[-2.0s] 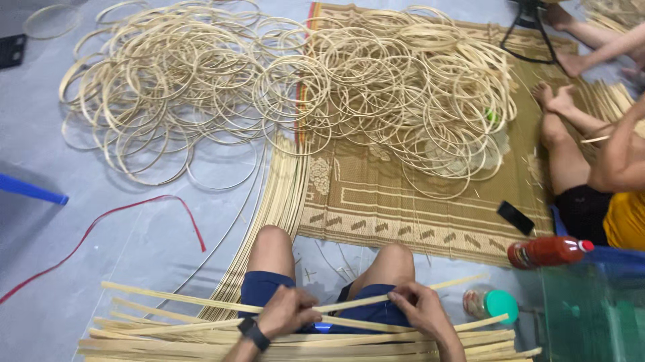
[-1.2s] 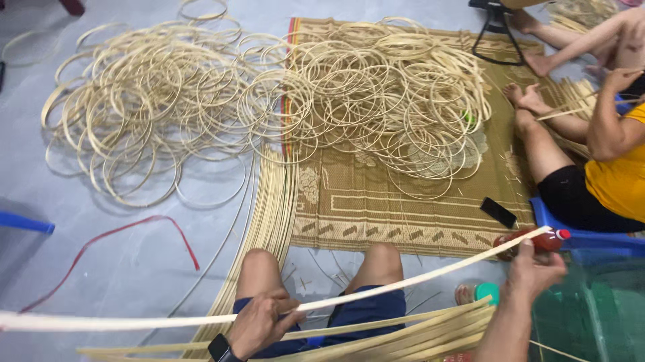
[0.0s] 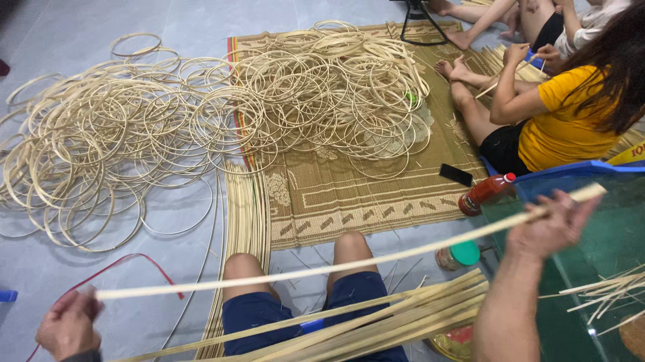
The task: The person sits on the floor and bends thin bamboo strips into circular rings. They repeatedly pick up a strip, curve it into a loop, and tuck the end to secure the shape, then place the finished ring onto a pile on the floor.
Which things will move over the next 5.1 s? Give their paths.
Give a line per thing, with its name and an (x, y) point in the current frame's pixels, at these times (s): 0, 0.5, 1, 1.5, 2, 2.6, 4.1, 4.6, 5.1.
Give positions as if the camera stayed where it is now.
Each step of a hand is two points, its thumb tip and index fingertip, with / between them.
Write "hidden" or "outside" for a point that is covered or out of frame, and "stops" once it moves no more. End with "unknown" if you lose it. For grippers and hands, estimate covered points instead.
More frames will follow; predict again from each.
flat bamboo strip: (348, 266) (297, 287) (287, 295) (287, 293) (304, 283) (323, 164) (369, 133) (331, 186) (349, 209)
thin bamboo tie strip: hidden hidden hidden hidden hidden (622, 270) hidden (362, 245) (326, 255)
left hand: (91, 284)/(84, 284) (227, 219)/(242, 200) (301, 245)/(302, 254) (306, 253)/(306, 259) (303, 256)/(306, 269) (221, 237)/(229, 245) (350, 230)/(352, 215) (325, 234)/(327, 238) (319, 253)/(327, 257)
right hand: (563, 199)/(598, 192) (363, 225)/(344, 219) (334, 256)/(299, 258) (326, 256)/(313, 249) (328, 264)/(315, 260) (546, 270)/(549, 264) (425, 257)/(420, 245) (360, 246)/(360, 242) (331, 255)/(331, 251)

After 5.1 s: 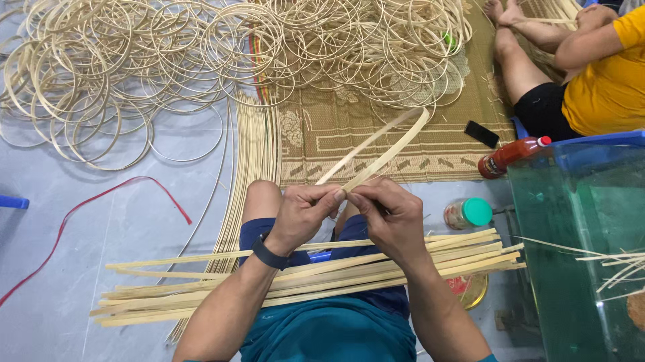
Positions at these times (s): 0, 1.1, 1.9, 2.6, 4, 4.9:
flat bamboo strip: (378, 151) (371, 164) (325, 156) (377, 219) (318, 160) (257, 205)
thin bamboo tie strip: (348, 196) (297, 191) (317, 183) (332, 170) (303, 211) (305, 235)
left hand: (340, 194)/(347, 200) (326, 189)/(327, 203) (318, 202)/(326, 202) (330, 245)/(333, 250) (301, 212)/(306, 206) (265, 225)/(270, 226)
right hand: (353, 196)/(353, 193) (343, 234)/(351, 236) (326, 206)/(334, 190) (310, 188)/(303, 186) (311, 222)/(306, 206) (275, 222)/(271, 221)

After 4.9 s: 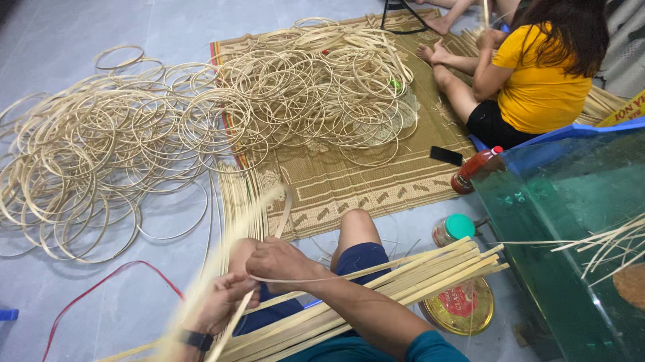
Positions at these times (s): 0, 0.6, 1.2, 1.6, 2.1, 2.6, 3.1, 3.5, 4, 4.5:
flat bamboo strip: (237, 261) (247, 284) (248, 284) (280, 195) (307, 226) (345, 212) (383, 245) (317, 240) (332, 271) (332, 275)
thin bamboo tie strip: (287, 281) (274, 251) (236, 236) (226, 216) (288, 288) (306, 202) (342, 128) (288, 238) (274, 242) (276, 239)
left hand: (248, 281)/(254, 281) (260, 261)/(266, 258) (257, 240)/(263, 247) (234, 204)/(233, 203) (272, 212)/(275, 208) (283, 219)/(281, 217) (317, 239)/(323, 238) (269, 209)/(279, 211) (252, 200)/(284, 245) (250, 203)/(287, 243)
right hand: (255, 274)/(251, 274) (272, 246)/(275, 245) (277, 257)/(275, 253) (360, 212)/(344, 215) (282, 257)/(293, 271) (310, 181)/(314, 196) (337, 144)/(342, 162) (299, 218)/(289, 197) (274, 241)/(290, 218) (285, 226)/(293, 214)

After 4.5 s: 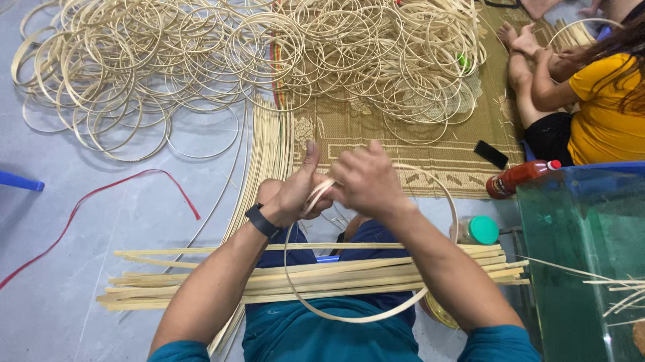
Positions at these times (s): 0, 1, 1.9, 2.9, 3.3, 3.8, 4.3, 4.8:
flat bamboo strip: (371, 243) (339, 171) hidden hidden hidden hidden hidden hidden
flat bamboo strip: (312, 245) (312, 245) (279, 228) (382, 233) (299, 222) (317, 224) stops
left hand: (307, 148)/(331, 199) (240, 125)/(250, 142) (299, 230)/(301, 223) (126, 203)/(124, 200) (187, 150)/(185, 159) (337, 179)/(329, 191) (338, 186)/(334, 194) (338, 192)/(336, 201)
right hand: (335, 181)/(346, 171) (437, 141)/(414, 154) (437, 171)/(423, 180) (609, 194)/outside (399, 166)/(390, 153) (368, 196)/(338, 189) (374, 194)/(361, 177) (367, 197)/(359, 180)

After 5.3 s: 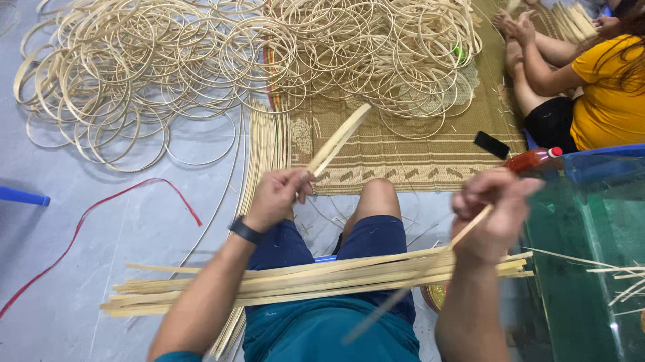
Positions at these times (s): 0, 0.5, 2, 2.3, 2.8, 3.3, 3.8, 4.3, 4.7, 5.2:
flat bamboo strip: (338, 141) (345, 144) (359, 157) (342, 156) (310, 135) (345, 145) (380, 175) (335, 170) (382, 167) (340, 151)
thin bamboo tie strip: (433, 261) (357, 200) (343, 248) (360, 192) (450, 191) (334, 193) (339, 191) (336, 185) (348, 201) (337, 199)
left hand: (307, 176)/(317, 181) (331, 194)/(339, 194) (324, 193)/(330, 196) (302, 183)/(311, 189) (282, 172)/(294, 176) (315, 189)/(322, 189) (336, 206)/(344, 207) (337, 202)/(340, 201) (330, 197)/(337, 200) (328, 198)/(330, 205)
right hand: (527, 186)/(481, 196) (368, 185)/(378, 201) (352, 208)/(354, 210) (392, 199)/(390, 197) (445, 211)/(442, 201) (344, 200)/(348, 201) (337, 181)/(338, 181) (333, 183)/(338, 180) (367, 186)/(366, 199) (338, 189)/(332, 185)

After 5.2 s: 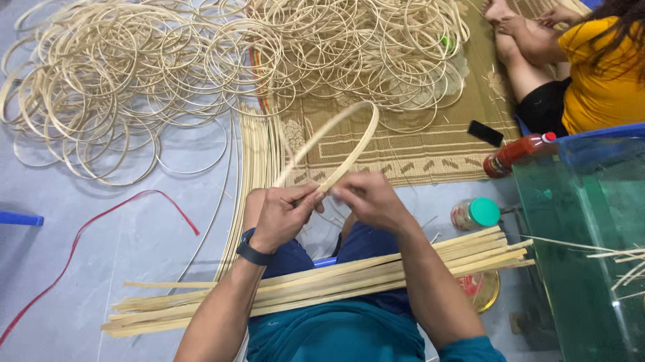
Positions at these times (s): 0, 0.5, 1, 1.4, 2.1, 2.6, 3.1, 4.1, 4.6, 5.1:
flat bamboo strip: (331, 149) (336, 139) (312, 151) (335, 137) (315, 142) (327, 164) (321, 276) (219, 239) (221, 217) (226, 180)
thin bamboo tie strip: (331, 198) (359, 247) (325, 202) (324, 200) (307, 194) (284, 192) (288, 199) (315, 186) (312, 192) (325, 190)
left hand: (322, 198)/(324, 205) (314, 194)/(322, 196) (317, 201)/(324, 194) (308, 197)/(317, 198) (303, 194)/(309, 176) (287, 197)/(280, 180) (287, 201)/(287, 200) (310, 189)/(316, 186) (309, 180)/(306, 193) (318, 192)/(327, 205)
right hand: (331, 188)/(325, 184) (344, 190)/(341, 191) (325, 201)/(326, 190) (333, 195)/(330, 193) (317, 208)/(313, 201) (285, 189)/(271, 191) (293, 189)/(294, 189) (317, 187)/(320, 188) (310, 196)/(316, 199) (326, 188)/(322, 188)

